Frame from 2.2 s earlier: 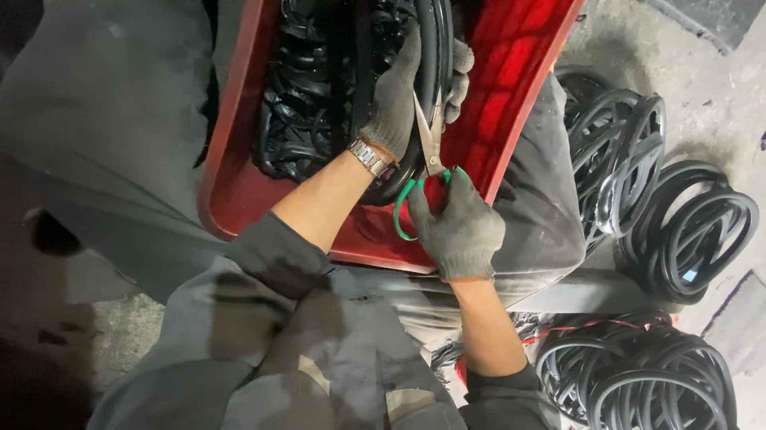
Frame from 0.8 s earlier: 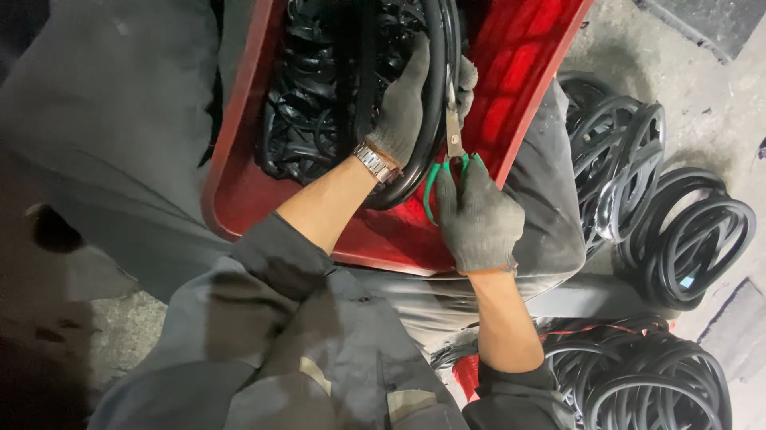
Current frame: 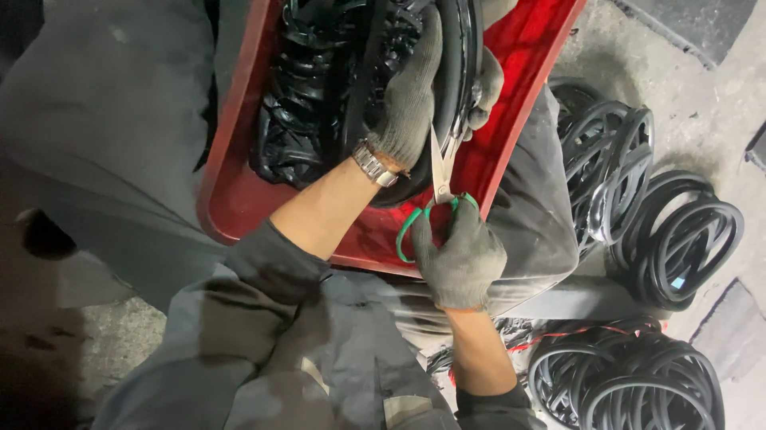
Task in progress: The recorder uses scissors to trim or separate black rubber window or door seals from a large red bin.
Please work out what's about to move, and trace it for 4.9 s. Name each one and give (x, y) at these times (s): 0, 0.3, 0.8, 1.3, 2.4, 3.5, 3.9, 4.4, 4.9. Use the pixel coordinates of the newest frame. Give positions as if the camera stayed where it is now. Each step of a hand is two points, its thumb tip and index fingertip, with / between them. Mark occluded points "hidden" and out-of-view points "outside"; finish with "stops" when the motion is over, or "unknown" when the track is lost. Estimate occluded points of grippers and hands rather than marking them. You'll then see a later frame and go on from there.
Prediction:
green-handled scissors: (442, 191) (435, 170) (437, 159) (446, 151) (442, 181) (433, 176) (435, 167) (447, 158) (438, 184)
black rubber seal ring: (455, 74) (445, 74) (445, 71) (439, 76) (460, 74) (442, 72) (443, 70) (445, 74) (454, 76)
left hand: outside/(477, 82) (424, 26)/(485, 19) (426, 29)/(483, 32) (423, 38)/(482, 44) (431, 10)/(501, 41) (423, 16)/(487, 30) (425, 22)/(458, 70) (429, 25)/(493, 30) (438, 26)/(499, 43)
right hand: (415, 210)/(446, 202) (414, 193)/(443, 191) (413, 184)/(446, 178) (430, 178)/(455, 174) (418, 202)/(444, 199) (412, 200)/(438, 195) (412, 193)/(445, 185) (427, 184)/(451, 180) (422, 203)/(444, 200)

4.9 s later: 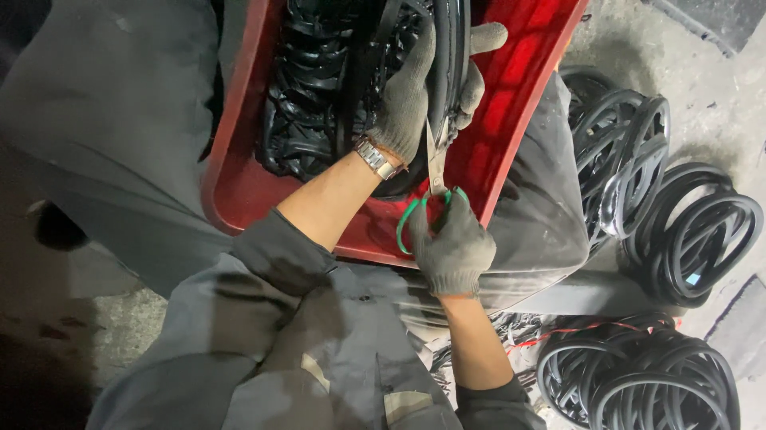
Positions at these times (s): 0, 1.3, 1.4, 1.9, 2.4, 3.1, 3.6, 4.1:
green-handled scissors: (436, 180) (440, 163) (439, 164) (443, 157) (474, 163) (434, 207) (431, 170) (431, 166)
left hand: (429, 19)/(493, 35) (410, 26)/(489, 36) (412, 26)/(490, 35) (419, 23)/(493, 36) (417, 32)/(491, 53) (407, 6)/(513, 20) outside/(474, 31) outside/(458, 52)
right hand: (419, 200)/(442, 196) (420, 189)/(456, 178) (419, 188)/(455, 179) (420, 187)/(456, 176) (458, 188)/(469, 178) (416, 229)/(444, 218) (411, 193)/(445, 188) (410, 192)/(440, 181)

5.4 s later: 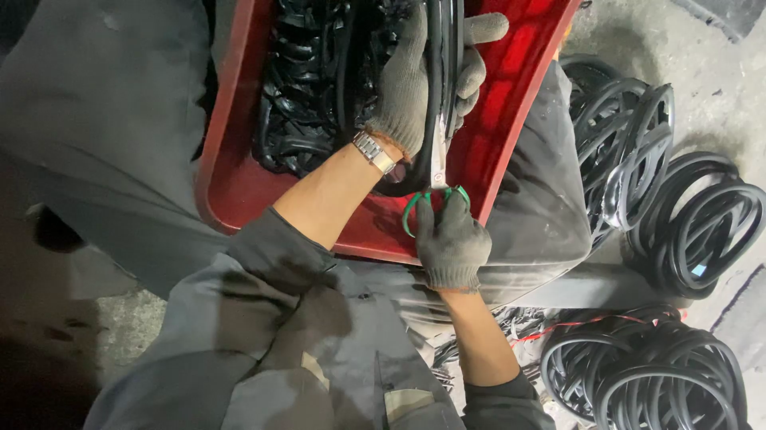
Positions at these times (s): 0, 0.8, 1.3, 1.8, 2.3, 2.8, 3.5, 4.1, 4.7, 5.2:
green-handled scissors: (438, 178) (446, 174) (449, 162) (450, 177) (452, 157) (453, 147) (503, 156) (452, 193) (446, 169) (471, 166)
black rubber seal ring: (442, 69) (454, 72) (450, 70) (459, 70) (457, 66) (457, 62) (456, 78) (436, 77) (459, 67) (458, 68)
left hand: (410, 6)/(498, 29) (425, 28)/(508, 63) (418, 25)/(503, 60) (429, 36)/(508, 76) (424, 38)/(503, 78) (422, 39)/(501, 75) (416, 40)/(502, 84) outside (419, 17)/(496, 11) (406, 27)/(500, 16)
right hand: (422, 197)/(442, 197) (427, 196)/(459, 186) (431, 186)/(457, 181) (433, 200)/(460, 188) (432, 182)/(462, 179) (434, 175)/(467, 169) (496, 180)/(475, 177) (450, 221)/(439, 205) (424, 189)/(456, 186) (456, 187)/(465, 180)

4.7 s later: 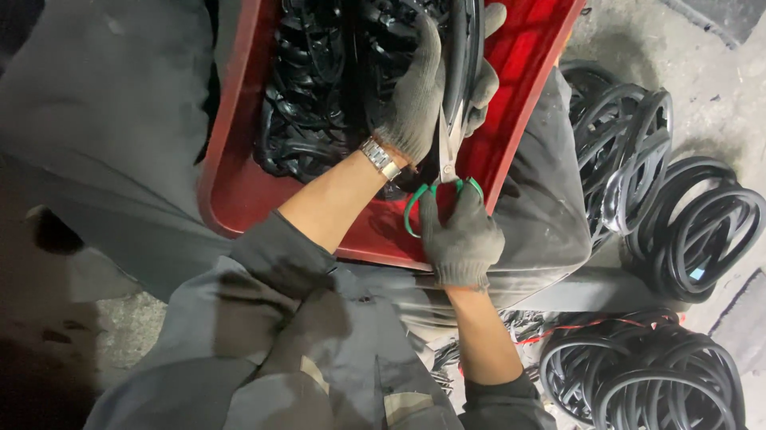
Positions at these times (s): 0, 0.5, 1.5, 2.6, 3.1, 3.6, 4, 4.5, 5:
green-handled scissors: (448, 171) (473, 169) (436, 173) (437, 164) (440, 149) (447, 145) (445, 154) (446, 139) (455, 130)
black rubber seal ring: (462, 69) (460, 71) (450, 62) (447, 61) (448, 55) (445, 54) (451, 55) (452, 47) (448, 48)
left hand: (421, 20)/(499, 13) (408, 30)/(503, 18) outside/(481, 78) (401, 12)/(494, 18) (404, 12)/(499, 23) (410, 11)/(505, 29) (420, 18)/(504, 62) (428, 30)/(500, 74) (431, 31)/(483, 72)
right hand: (426, 191)/(457, 189) (458, 189)/(467, 182) (413, 195)/(439, 194) (414, 186)/(445, 176) (415, 176)/(449, 170) (427, 174)/(452, 163) (425, 178)/(457, 166) (421, 168)/(456, 160) (436, 163)/(464, 159)

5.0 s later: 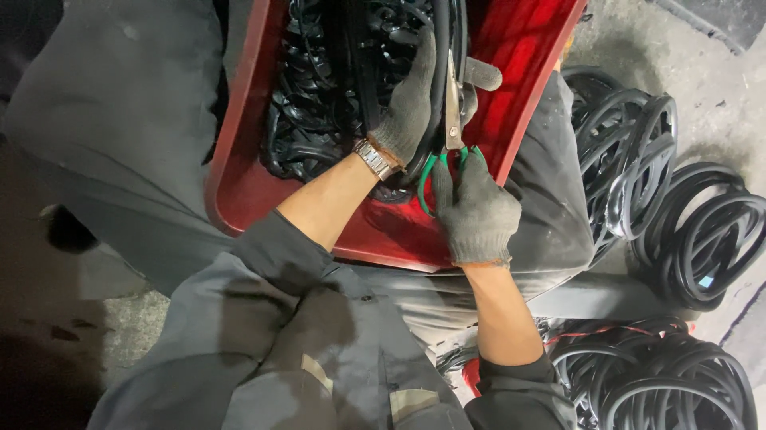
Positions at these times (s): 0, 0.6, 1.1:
green-handled scissors: (454, 134) (436, 169) (434, 149)
black rubber seal ring: (445, 55) (427, 68) (431, 59)
left hand: (429, 39)/(480, 78) (393, 2)/(472, 20) (405, 23)/(475, 43)
right hand: (436, 166)/(463, 162) (421, 195)/(450, 180) (412, 177)/(444, 170)

